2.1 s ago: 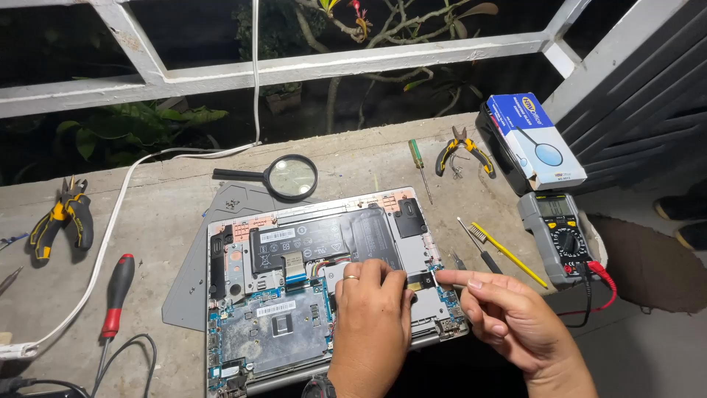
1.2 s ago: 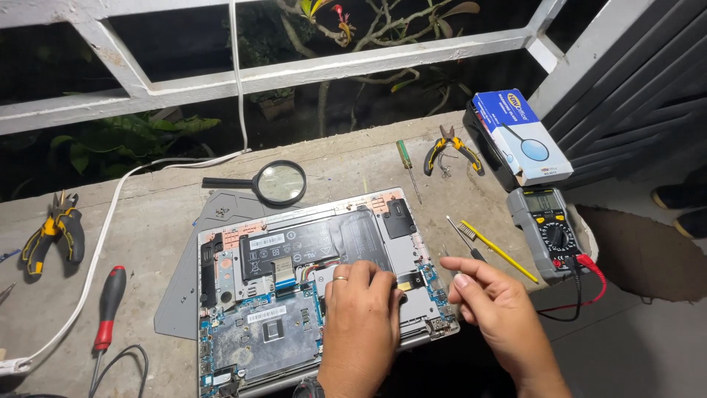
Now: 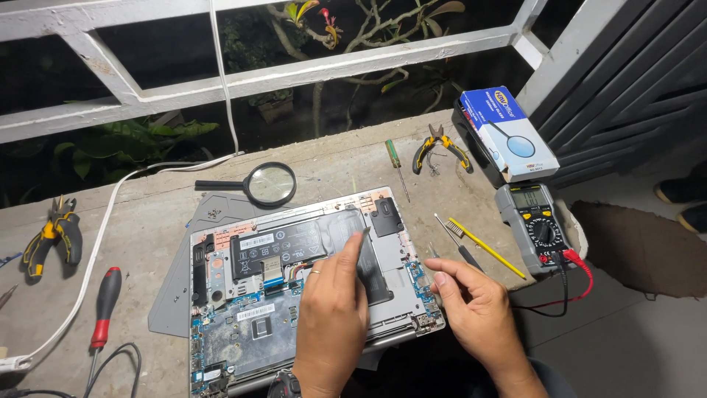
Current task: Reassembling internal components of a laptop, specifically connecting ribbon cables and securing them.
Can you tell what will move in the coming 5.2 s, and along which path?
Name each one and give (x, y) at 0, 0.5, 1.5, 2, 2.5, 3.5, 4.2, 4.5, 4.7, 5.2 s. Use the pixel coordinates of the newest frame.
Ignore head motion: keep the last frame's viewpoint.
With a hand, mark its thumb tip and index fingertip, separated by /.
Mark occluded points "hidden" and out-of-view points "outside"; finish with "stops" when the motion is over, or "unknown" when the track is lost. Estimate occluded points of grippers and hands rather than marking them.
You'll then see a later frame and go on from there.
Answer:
black ribbon cable: (362, 239) (302, 284) (291, 312) (302, 308) (244, 343) (251, 338) (244, 339) stops
yellow brush: (487, 248) (487, 248) (474, 240) (476, 235) (465, 250) (414, 310) (412, 267) (402, 285) (422, 296) (404, 294)
left hand: (353, 277)/(358, 235) (289, 293)/(294, 257) (268, 312)/(277, 281) (317, 309)/(305, 292) (321, 315)/(326, 297) (338, 317)/(330, 303) (333, 311)/(327, 307) stops
right hand: (439, 277)/(427, 263) (432, 269)/(420, 258) (486, 254)/(475, 241) (485, 255)/(480, 239) (484, 260)/(467, 239) (423, 323)/(410, 313) (426, 287)/(414, 268) (410, 301)/(401, 282) (435, 313)/(422, 300) (414, 309)/(407, 307)

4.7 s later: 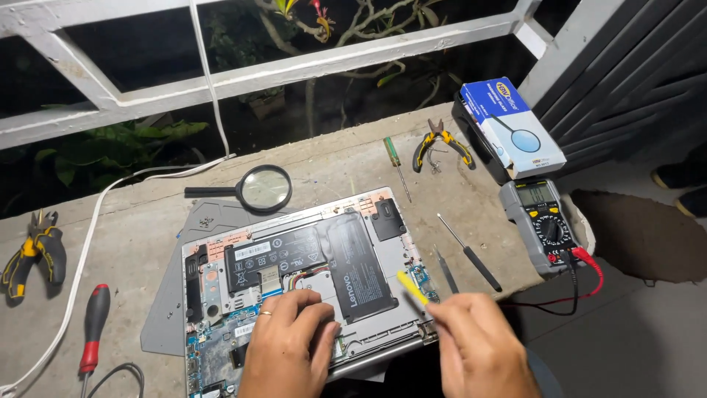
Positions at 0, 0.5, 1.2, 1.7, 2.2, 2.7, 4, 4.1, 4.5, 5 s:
yellow brush: (428, 304) (409, 300) (437, 270) (421, 313) (439, 250) (420, 237) (381, 291) (375, 311) (351, 326) (352, 315)
right hand: (442, 322)/(428, 309) (419, 317)/(412, 314) (445, 280)/(438, 253) (438, 313)/(421, 316) (454, 255)/(439, 250) (429, 246)/(422, 239) (388, 296)/(379, 288) (382, 327)/(374, 313) (356, 350)/(357, 342) (357, 339)/(365, 343)

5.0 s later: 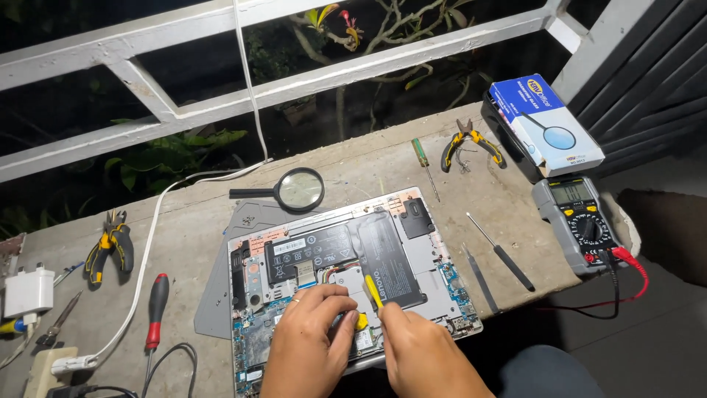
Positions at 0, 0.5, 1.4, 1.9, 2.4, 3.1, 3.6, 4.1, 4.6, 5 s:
black ribbon cable: hidden hidden hidden hidden hidden hidden hidden (267, 326) (269, 351) (271, 371)
yellow brush: (381, 308) (369, 331) (359, 307) (371, 351) (469, 275) (506, 249) (482, 251) stops
black precision screwdriver: (499, 251) (499, 251) (499, 251) (499, 251) (499, 251) (499, 251) (495, 256) (503, 251) (506, 241) (469, 232)
left hand: (353, 313)/(354, 310) (349, 313)/(352, 309) (349, 316)/(352, 311) (345, 313)/(351, 307) (336, 315)/(345, 302) (358, 300)/(360, 292) (358, 299)/(365, 288) (343, 302)/(351, 279) (371, 316)/(370, 317) (363, 343)/(354, 343)
right hand: (386, 332)/(393, 336) (397, 349)/(406, 351) (410, 298)/(400, 284) (419, 325)/(410, 324) (508, 259)/(499, 234) (523, 251)/(507, 240) (504, 274)/(496, 263) (514, 271)/(505, 254) (532, 252)/(525, 240) (497, 241)/(502, 234)

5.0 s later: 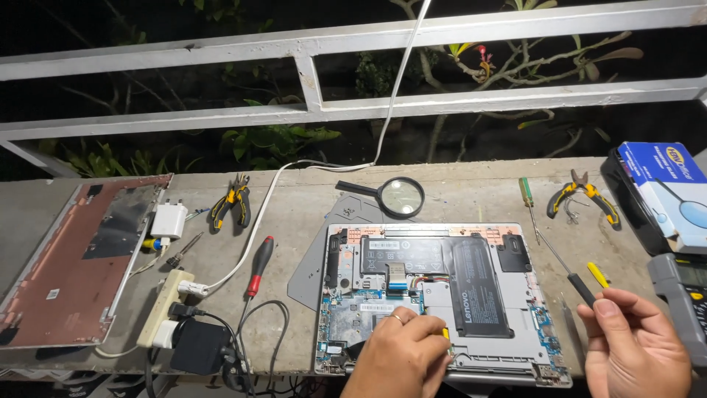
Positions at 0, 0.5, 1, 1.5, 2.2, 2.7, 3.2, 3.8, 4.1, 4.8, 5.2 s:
black ribbon cable: (356, 350) (351, 348) (385, 331) (401, 320) (384, 312) (404, 315) (402, 318) (417, 327) (408, 327) (414, 325) (426, 343)
black precision screwdriver: (577, 281) (554, 298) (541, 302) (553, 316) (550, 315) (558, 316) (544, 318) (538, 318) stops
left hand: (446, 354)/(439, 351) (446, 359)/(439, 350) (458, 339)/(456, 339) (468, 335)/(469, 318) (461, 346)/(449, 284) (475, 339)/(470, 307) (473, 327)/(468, 318) (479, 331)/(482, 334) (471, 338)/(479, 341) (470, 341)/(482, 336) (501, 344)/(495, 349)
right hand: (601, 299)/(608, 294) (580, 297)/(602, 272) (560, 289)/(578, 270) (565, 309)/(575, 291) (561, 308)/(570, 292) (533, 318)/(550, 301) (552, 315)/(551, 288) (513, 322)/(523, 310) (526, 329)/(526, 303) (518, 327)/(523, 322) (518, 330)/(519, 322)

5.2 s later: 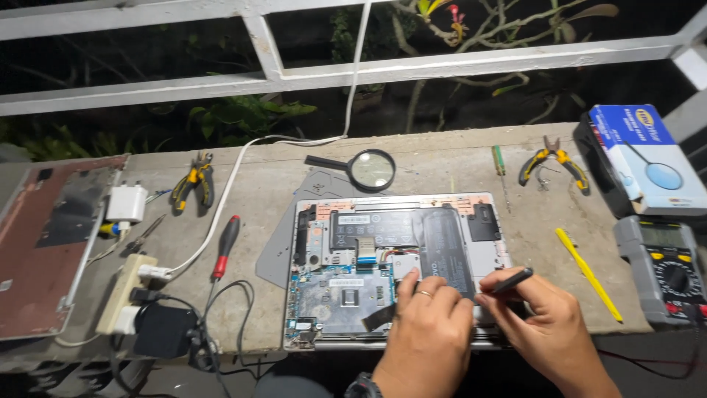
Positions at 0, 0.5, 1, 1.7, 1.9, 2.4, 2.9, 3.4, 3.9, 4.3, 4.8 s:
black ribbon cable: (381, 317) (403, 253) (403, 253) (403, 253) (403, 253) (403, 253) (403, 253) (388, 258) (347, 289) (346, 287) (354, 287)
black precision screwdriver: (499, 287) (504, 283) (507, 285) (511, 278) (535, 269) (591, 220) (591, 212) (502, 268) (462, 277) (455, 282) (441, 293)
left hand: (466, 313)/(461, 319) (464, 315)/(464, 323) (458, 308)/(461, 274) (457, 316)/(454, 260) (456, 315)/(454, 259) (453, 314)/(452, 262) (452, 312)/(451, 266) (437, 309)/(450, 259) (410, 319)/(424, 257) (416, 314)/(429, 269) (433, 300)/(429, 314)
right hand: (485, 298)/(486, 291) (487, 298)/(487, 289) (487, 298)/(488, 289) (493, 297)/(492, 273) (508, 285)/(512, 266) (565, 220)/(570, 219) (565, 216)/(563, 217) (482, 294)/(549, 213) (452, 295)/(470, 244) (448, 297)/(460, 251) (455, 297)/(434, 277)

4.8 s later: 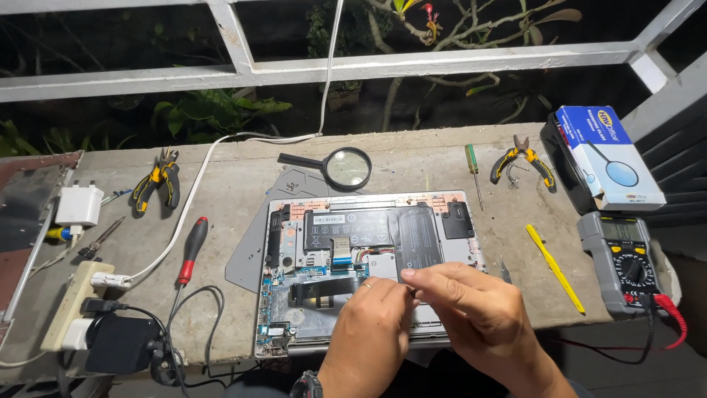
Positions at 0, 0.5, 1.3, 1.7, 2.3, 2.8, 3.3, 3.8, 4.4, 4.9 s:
black ribbon cable: (326, 289) (327, 277) (311, 279) (309, 277) (310, 277) (310, 278) (310, 278) (309, 278) (317, 274) (318, 273)
black precision screwdriver: (415, 292) (426, 291) (421, 286) (424, 285) (429, 282) (441, 277) (434, 281) (439, 278) (517, 266) (502, 243)
metal tweezers: (506, 273) (506, 273) (506, 273) (506, 273) (506, 273) (506, 273) (506, 273) (506, 273) (506, 273) (523, 268)
left hand: (409, 298)/(405, 313) (413, 303)/(413, 301) (397, 309)/(398, 297) (397, 312)/(397, 289) (401, 314)/(397, 288) (400, 313)/(400, 280) (400, 316)/(400, 282) (400, 315)/(400, 282) (405, 309)/(401, 279) (402, 304)/(399, 279)
right hand: (429, 295)/(409, 275) (433, 294)/(427, 270) (419, 301)/(404, 287) (416, 300)/(407, 286) (416, 299)/(408, 285) (415, 293)/(418, 290) (413, 296)/(415, 295) (416, 294)/(419, 293) (527, 293)/(533, 279) (508, 277)/(504, 264)

